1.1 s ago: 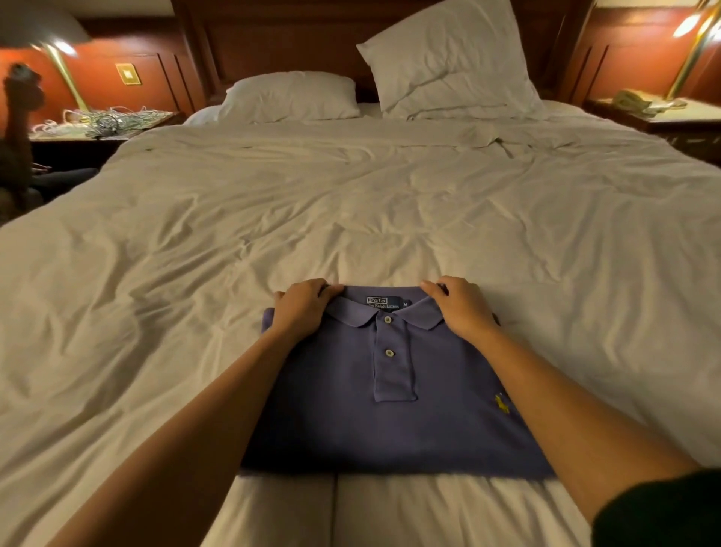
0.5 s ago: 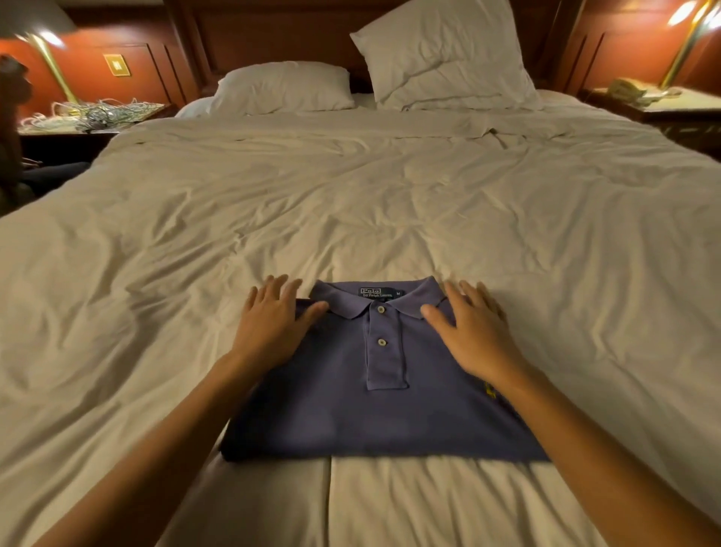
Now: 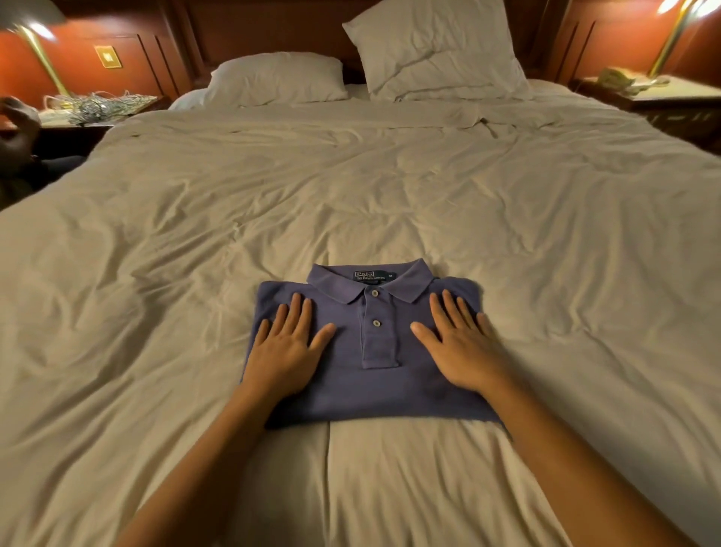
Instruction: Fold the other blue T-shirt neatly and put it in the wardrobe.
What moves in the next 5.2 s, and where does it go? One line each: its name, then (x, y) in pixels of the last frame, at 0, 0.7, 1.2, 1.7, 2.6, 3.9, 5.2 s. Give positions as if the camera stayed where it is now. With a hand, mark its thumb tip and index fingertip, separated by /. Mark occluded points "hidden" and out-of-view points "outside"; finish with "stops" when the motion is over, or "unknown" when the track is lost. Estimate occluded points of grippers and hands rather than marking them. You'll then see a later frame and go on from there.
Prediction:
folded purple-blue polo shirt with yellow logo: (375, 347) (378, 354) (299, 160) hidden hidden hidden hidden
left hand: (336, 327)/(308, 297) (341, 280)/(316, 303) (239, 133)/(224, 148) unknown
right hand: (416, 325)/(435, 293) (397, 281)/(421, 291) (359, 123)/(381, 118) unknown

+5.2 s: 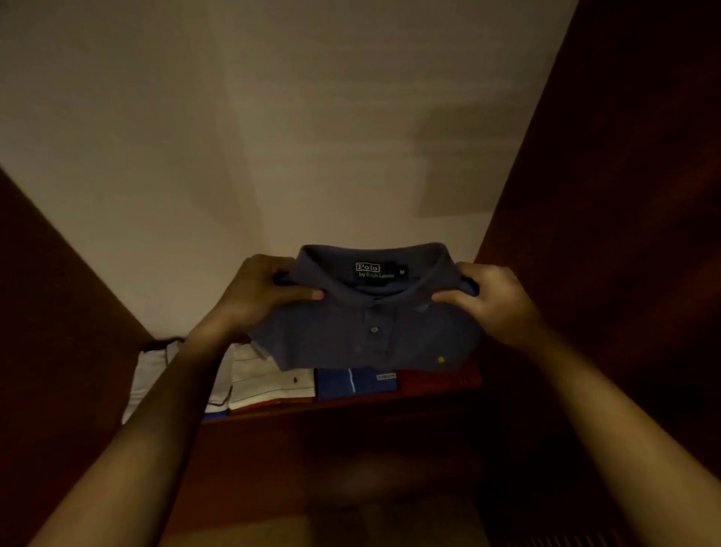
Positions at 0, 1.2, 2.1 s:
folded purple-blue polo shirt with yellow logo: (372, 321) (434, 363) (429, 358)
left hand: (318, 291)/(320, 277) (406, 336)/(400, 333) (420, 344)/(409, 333)
right hand: (435, 293)/(449, 300) (451, 331)/(455, 332) (433, 345)/(437, 335)

